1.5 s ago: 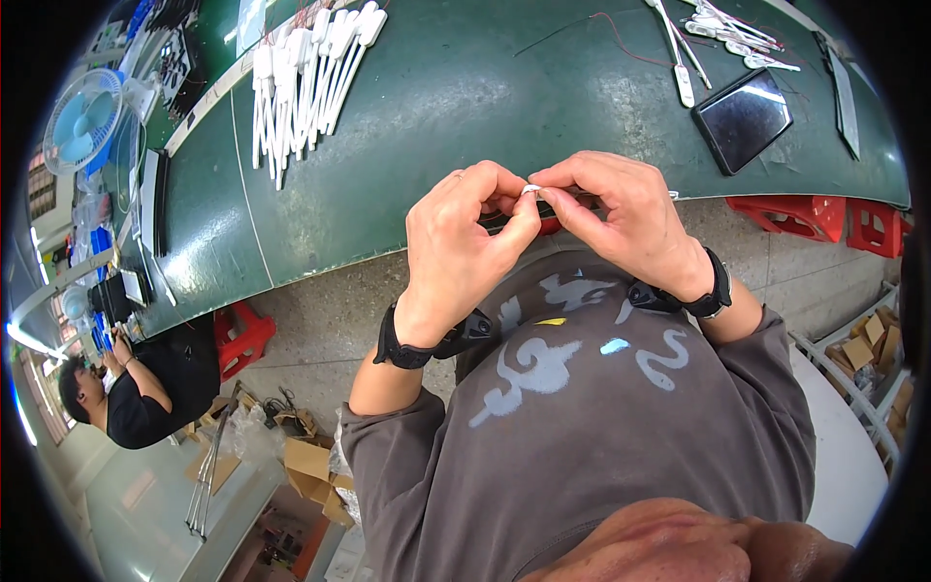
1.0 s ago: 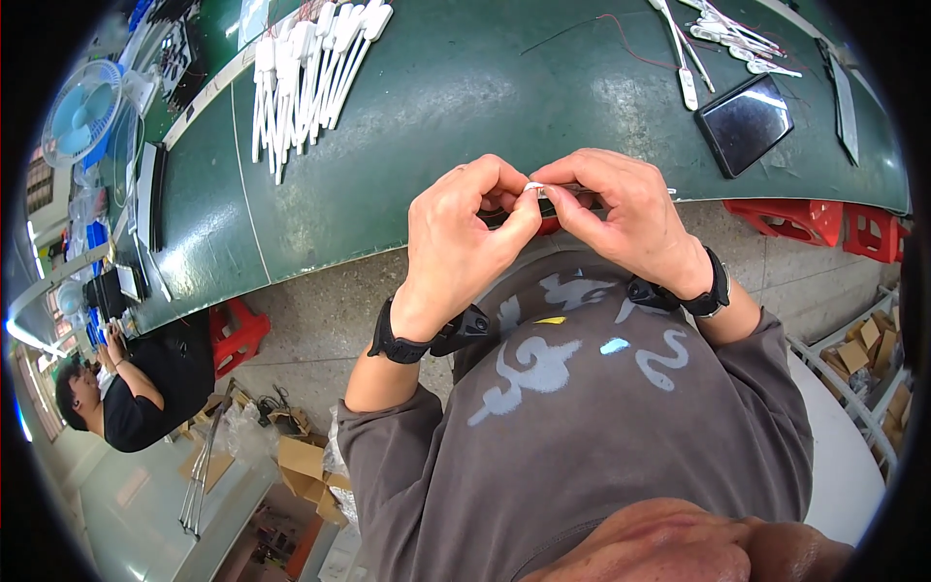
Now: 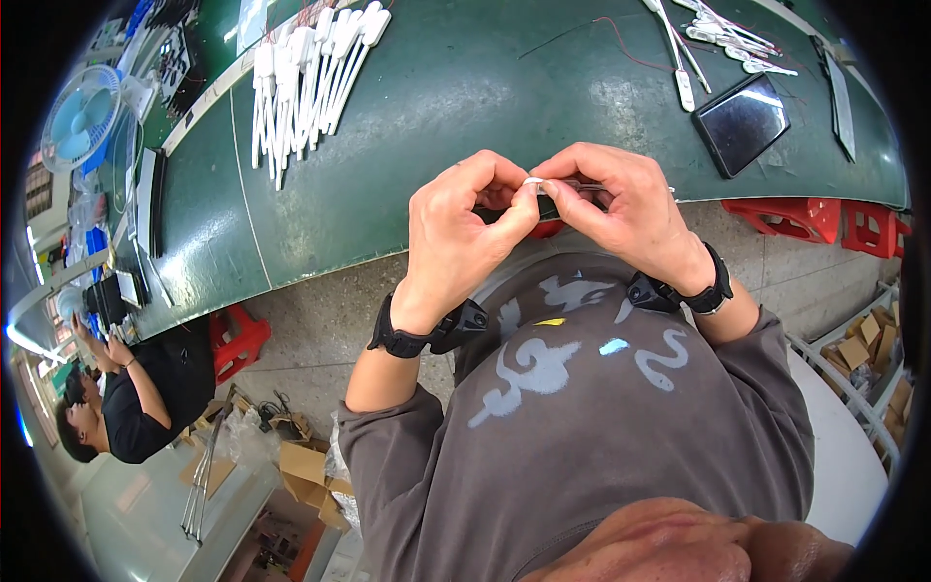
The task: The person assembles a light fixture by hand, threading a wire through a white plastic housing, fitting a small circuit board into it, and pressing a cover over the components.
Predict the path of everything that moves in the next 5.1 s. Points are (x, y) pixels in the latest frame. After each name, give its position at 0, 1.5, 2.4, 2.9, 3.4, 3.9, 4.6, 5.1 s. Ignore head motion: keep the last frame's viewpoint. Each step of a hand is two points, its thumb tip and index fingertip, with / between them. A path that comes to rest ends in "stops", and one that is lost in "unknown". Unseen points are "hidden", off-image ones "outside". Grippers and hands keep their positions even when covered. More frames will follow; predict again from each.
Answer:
white plastic lamp housing with stem and wire: (534, 183) (530, 175) (529, 179) (526, 190) (524, 187) (513, 169) outside outside
left hand: (527, 188)/(517, 187) (503, 179)/(496, 183) (505, 184)/(507, 172) (522, 193)/(528, 179) (520, 187)/(528, 177) (517, 173)/(520, 163) outside (502, 1)/(512, 14)
right hand: (553, 187)/(544, 176) (570, 180)/(564, 166) (566, 185)/(558, 173) (561, 191)/(558, 181) (559, 189)/(554, 180) (544, 177)/(548, 175) outside/(540, 7) (542, 1)/(534, 15)

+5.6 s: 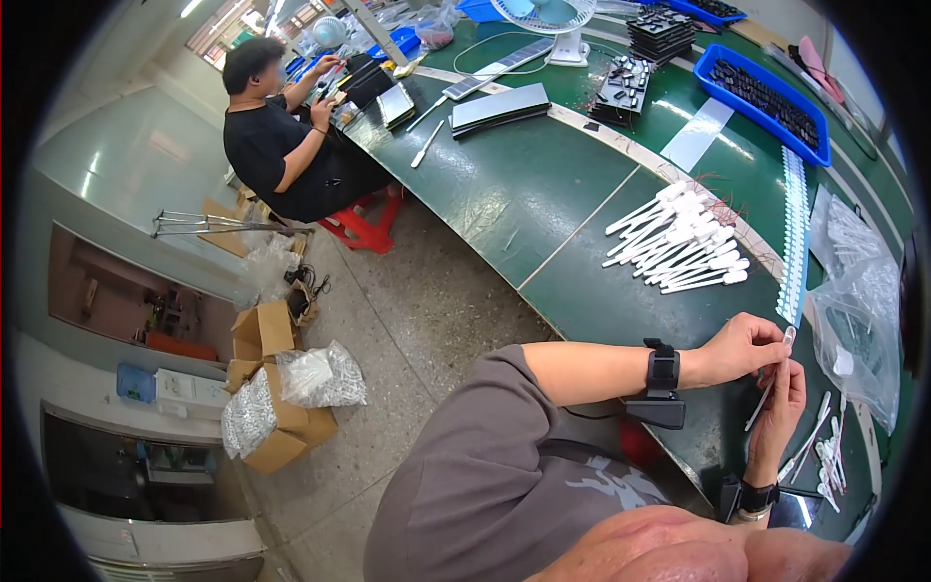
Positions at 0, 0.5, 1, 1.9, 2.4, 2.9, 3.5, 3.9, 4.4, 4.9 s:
white plastic lamp housing with stem and wire: (787, 342) (789, 343) (787, 335) (780, 341) (783, 341) (777, 353) (770, 348) (761, 343) (758, 370) (758, 371)
left hand: (785, 346)/(779, 360) (788, 349)/(782, 362) (787, 345)/(781, 353) (782, 348)/(777, 355) (779, 345)/(781, 353) (770, 352)/(775, 358) (768, 345)/(772, 348) (769, 334)/(768, 341) (760, 375)/(745, 389) (759, 376)/(745, 388)
right hand: (785, 363)/(772, 369) (786, 362)/(774, 371) (788, 357)/(775, 364) (780, 358)/(770, 361) (782, 358)/(773, 358) (775, 366)/(765, 368) (767, 363)/(757, 362) (774, 368)/(764, 365) (779, 377)/(781, 358) (771, 383)/(772, 372)

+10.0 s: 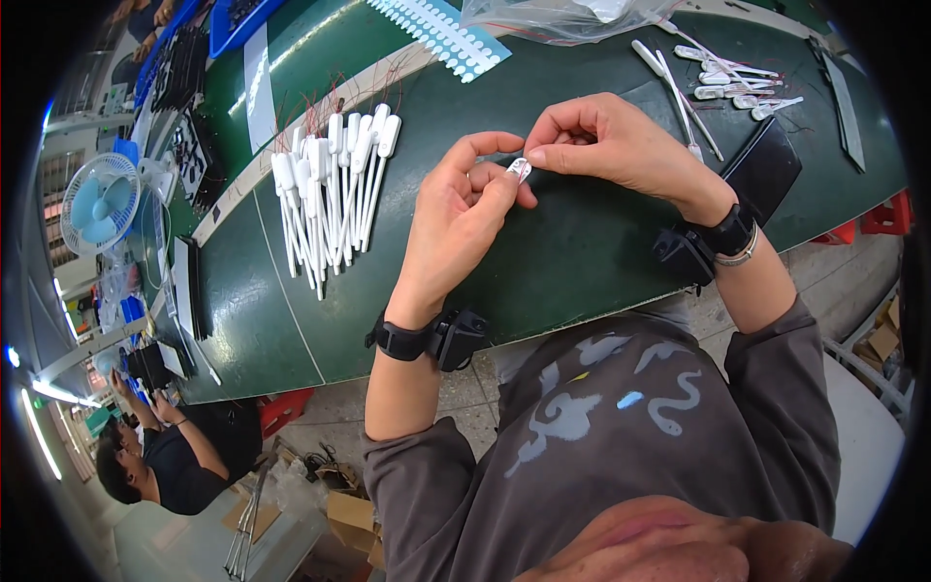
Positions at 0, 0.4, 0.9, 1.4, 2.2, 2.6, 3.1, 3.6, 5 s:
left hand: (513, 176)/(518, 147) (516, 175)/(517, 147) (520, 178)/(518, 149) (520, 179)/(516, 148) (518, 182)/(509, 146) (514, 170)/(513, 143) (509, 166)/(511, 142) (513, 166)/(515, 148) (513, 178)/(509, 169)
right hand: (534, 159)/(538, 164) (535, 158)/(538, 163) (535, 159)/(541, 163) (534, 159)/(539, 163) (535, 173)/(544, 166) (533, 171)/(542, 163) (528, 148)/(535, 147) (528, 146)/(537, 144) (538, 160)/(532, 150)

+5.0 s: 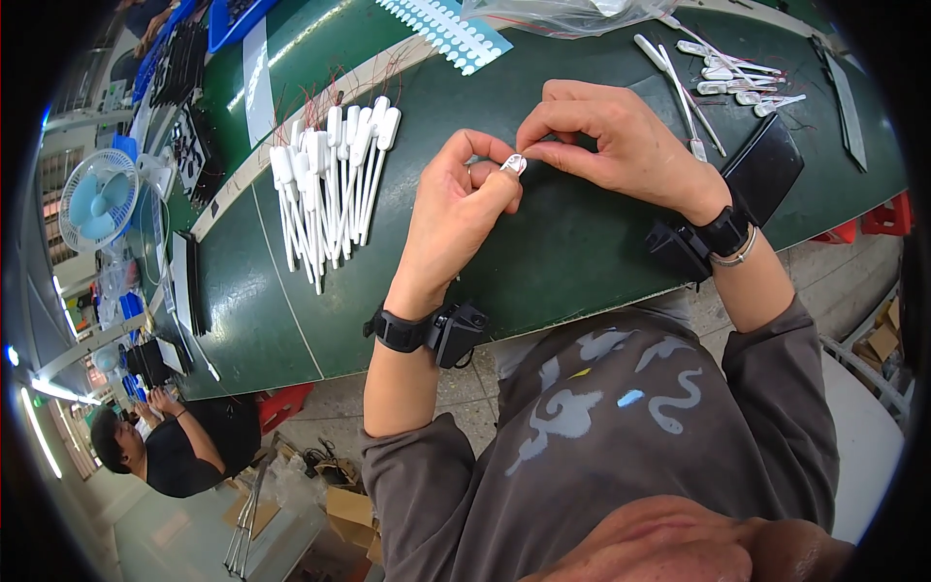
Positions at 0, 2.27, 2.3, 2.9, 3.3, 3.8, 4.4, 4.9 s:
left hand: (515, 171)/(511, 162) (514, 170)/(501, 165) (513, 170)/(500, 165) (520, 168)/(508, 164) (520, 165)/(505, 165) (515, 161)/(503, 164) (521, 167)/(503, 169) (474, 147)/(483, 140)
right hand: (540, 152)/(534, 143) (538, 157)/(536, 147) (537, 158)/(535, 148) (541, 155)/(540, 146) (543, 157)/(539, 148) (542, 155)/(533, 145) (535, 163)/(544, 168) (543, 149)/(557, 155)

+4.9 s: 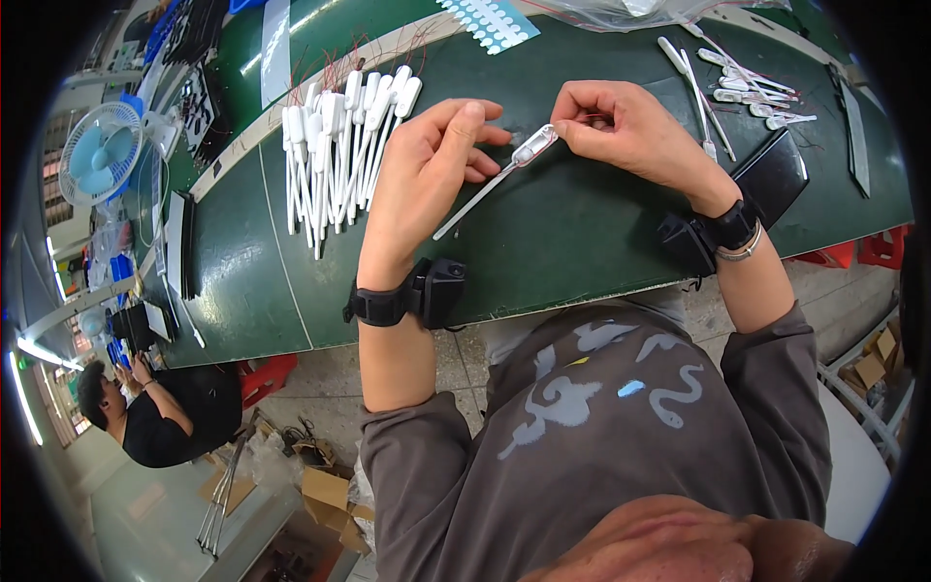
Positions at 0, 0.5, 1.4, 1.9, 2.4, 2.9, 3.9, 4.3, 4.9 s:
white plastic lamp housing with stem and wire: (529, 148) (537, 141) (527, 135) (528, 133) (527, 138) (521, 129) (499, 141) (514, 129) (537, 69)
left hand: (493, 122)/(501, 118) (526, 155)/(532, 139) (514, 151)/(525, 128) (513, 147)/(525, 131) (508, 153)/(523, 135) (462, 118)/(469, 102) outside outside (323, 163)/(331, 152)

